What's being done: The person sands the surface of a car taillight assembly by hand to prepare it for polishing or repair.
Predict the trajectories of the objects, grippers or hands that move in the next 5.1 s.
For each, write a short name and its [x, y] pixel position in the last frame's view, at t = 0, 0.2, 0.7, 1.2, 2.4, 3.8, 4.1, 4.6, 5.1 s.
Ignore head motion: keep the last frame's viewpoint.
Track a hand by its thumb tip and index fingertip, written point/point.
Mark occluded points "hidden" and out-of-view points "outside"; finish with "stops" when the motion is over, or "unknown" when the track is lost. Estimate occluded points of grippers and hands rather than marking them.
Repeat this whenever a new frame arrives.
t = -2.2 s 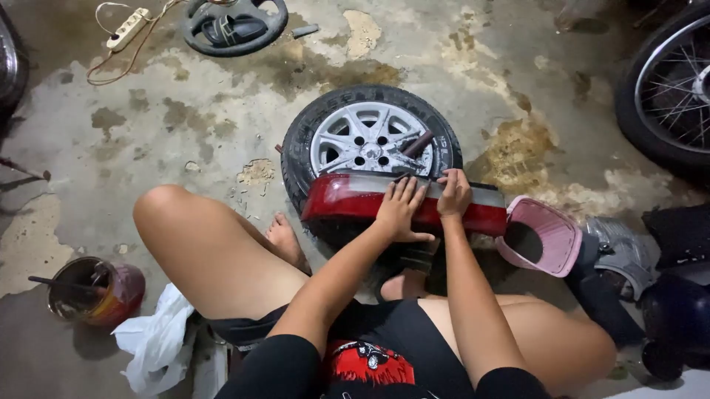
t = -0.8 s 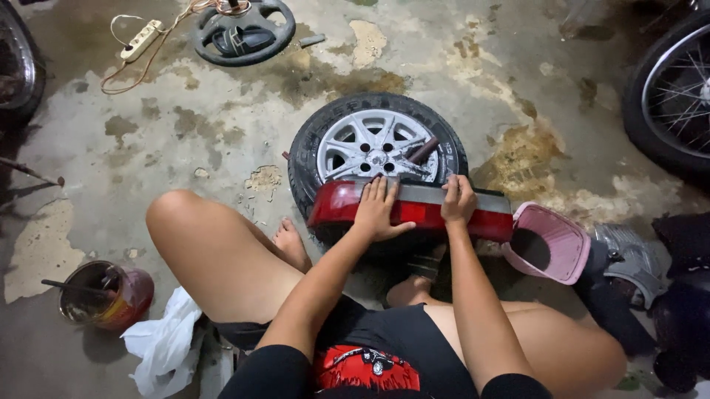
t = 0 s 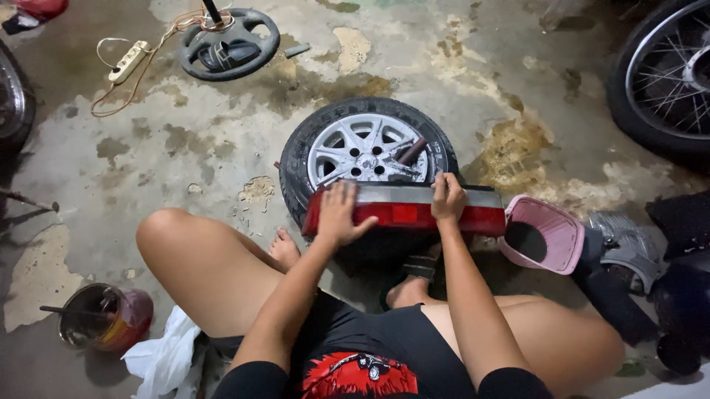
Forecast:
small gray sandpaper piece: [343, 186] [373, 185] [310, 195] [335, 188] [345, 187] [308, 216] [310, 212] [314, 206] [319, 199]
left hand: [379, 224]/[354, 185] [410, 226]/[386, 185] [336, 204]/[315, 191] [371, 217]/[346, 183] [373, 238]/[358, 184] [347, 212]/[308, 215] [340, 204]/[305, 205] [328, 201]/[304, 214] [365, 209]/[322, 195]
right hand: [439, 173]/[435, 185] [441, 173]/[436, 183] [439, 172]/[435, 184] [438, 170]/[434, 184] [440, 172]/[435, 182] [438, 171]/[433, 184] [437, 171]/[434, 185] [435, 171]/[433, 184] [415, 179]/[426, 181]

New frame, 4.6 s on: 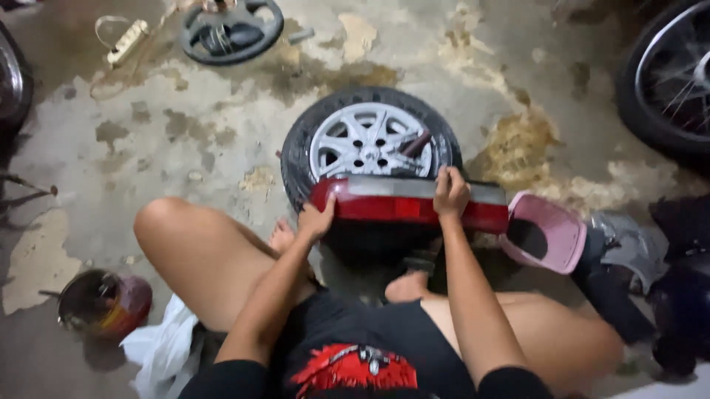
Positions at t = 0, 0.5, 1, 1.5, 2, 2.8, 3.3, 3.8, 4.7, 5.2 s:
small gray sandpaper piece: [318, 198] [323, 191] [369, 182] [323, 190] [410, 203] [368, 184] [373, 180] [308, 196] [410, 192] [400, 178]
left hand: [332, 193]/[307, 205] [370, 203]/[326, 188] [409, 217]/[379, 177] [366, 215]/[326, 191] [422, 260]/[423, 207] [406, 236]/[378, 180] [409, 227]/[382, 179] [348, 207]/[310, 195] [430, 261]/[420, 197] [429, 221]/[412, 180]
right hand: [442, 167]/[439, 180] [421, 174]/[431, 176] [444, 168]/[438, 179] [444, 167]/[438, 178] [455, 167]/[442, 170] [454, 166]/[442, 170] [454, 167]/[442, 171] [453, 165]/[439, 170] [458, 166]/[444, 170] [463, 169]/[446, 170]

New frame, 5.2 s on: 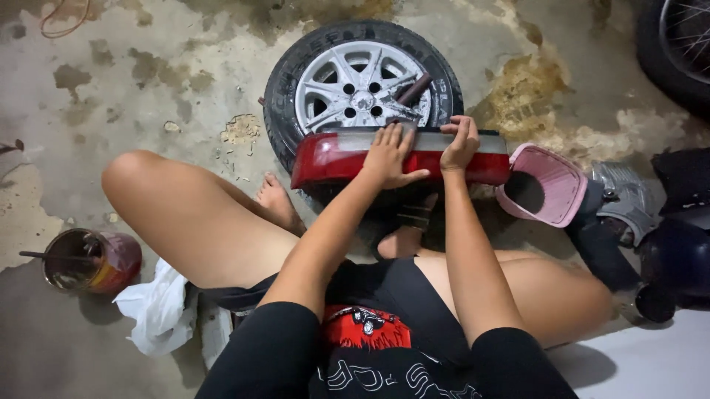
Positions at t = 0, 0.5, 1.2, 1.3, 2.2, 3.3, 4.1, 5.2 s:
small gray sandpaper piece: [399, 130] [328, 127] [333, 138] [355, 139] [348, 129] [397, 131] [323, 133] [354, 155]
left hand: [430, 177]/[412, 131] [367, 161]/[338, 127] [377, 194]/[342, 139] [390, 200]/[362, 139] [381, 188]/[358, 129] [424, 195]/[406, 135] [366, 166]/[328, 130] [336, 209]/[364, 166]
right hand: [470, 118]/[450, 120] [462, 116]/[446, 121] [458, 115]/[445, 119] [458, 115]/[445, 119] [457, 115]/[444, 120] [453, 114]/[444, 121] [466, 116]/[451, 119] [511, 113]/[503, 118]

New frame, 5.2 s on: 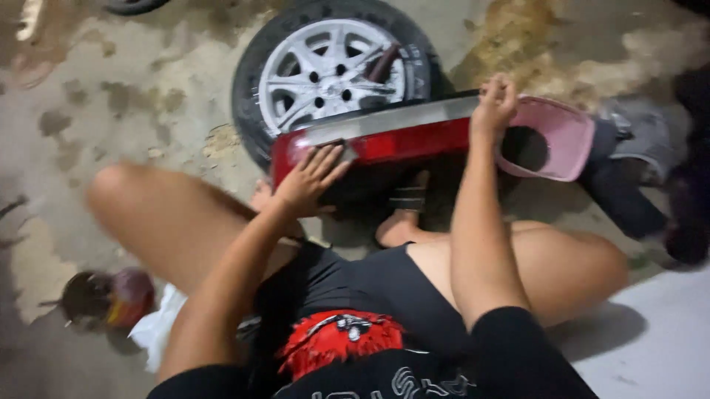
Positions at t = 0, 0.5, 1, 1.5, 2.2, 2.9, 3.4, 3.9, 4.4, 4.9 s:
red and clear car taillight: [384, 135] [380, 138] [372, 153] [372, 137] [376, 127] [362, 103] [369, 128] [375, 129] stops
small gray sandpaper piece: [336, 153] [433, 134] [447, 134] [443, 148] [300, 106] [443, 112] [358, 103] [277, 132] [368, 120] [263, 156]
left hand: [330, 212]/[348, 164] [414, 196]/[443, 147] [428, 177]/[454, 147] [422, 167]/[446, 162] [346, 136]/[311, 105] [450, 174]/[458, 117] [384, 164]/[371, 97] [324, 149]/[280, 131] [403, 175]/[381, 123] [287, 147]/[265, 148]
right hand: [498, 72]/[492, 78] [554, 89]/[525, 90] [456, 72]/[462, 76] [472, 98]/[484, 113] [463, 89]/[484, 91] [514, 111]/[497, 122] [468, 75]/[474, 86] [445, 89]/[460, 65] [444, 92]/[444, 85] [446, 94]/[443, 92]

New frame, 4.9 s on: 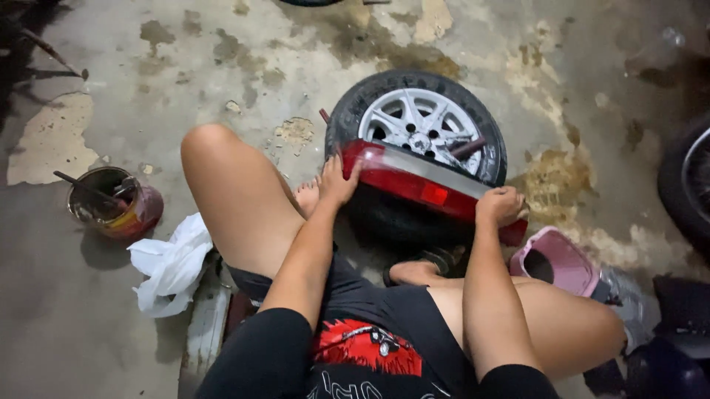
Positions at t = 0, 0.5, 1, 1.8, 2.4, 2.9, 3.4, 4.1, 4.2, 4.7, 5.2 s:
small gray sandpaper piece: [336, 158] [373, 154] [356, 149] [404, 159] [359, 149] [445, 181] [352, 151] [349, 150] [338, 155] [393, 151] [345, 156]
left hand: [364, 163]/[338, 153] [388, 198]/[383, 153] [384, 195]/[365, 149] [424, 216]/[415, 164] [373, 154]/[358, 144] [469, 216]/[456, 188] [372, 163]/[350, 147] [382, 163]/[353, 144] [373, 167]/[339, 152] [423, 197]/[400, 153] [381, 169]/[342, 152]
right hand: [504, 192]/[501, 189] [422, 144]/[424, 141] [408, 135]/[412, 140] [474, 172]/[489, 170] [470, 178]/[472, 182] [471, 176]/[473, 181] stops

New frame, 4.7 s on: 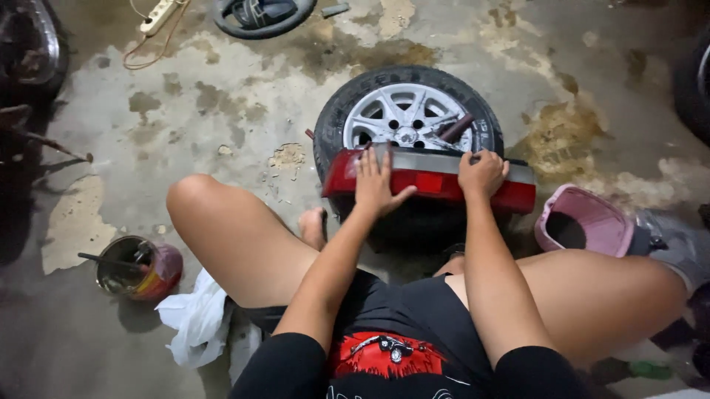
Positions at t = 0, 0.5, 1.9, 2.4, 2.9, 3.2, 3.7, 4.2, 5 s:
small gray sandpaper piece: [377, 153] [333, 169] [405, 161] [385, 145] [337, 157] [342, 172] [363, 140] [337, 176] [401, 162]
left hand: [419, 191]/[386, 153] [370, 173]/[330, 166] [443, 211]/[415, 164] [418, 171]/[392, 144] [373, 166]/[338, 153] [394, 187]/[343, 171] [398, 148]/[365, 135] [383, 181]/[338, 172] [431, 208]/[414, 166]
right hand: [470, 154]/[473, 157] [468, 153]/[472, 156] [470, 153]/[474, 156] [471, 153]/[475, 156] [472, 153]/[475, 156] [471, 153]/[476, 156] [473, 151]/[476, 155] [474, 153]/[478, 156] [506, 143]/[489, 151]

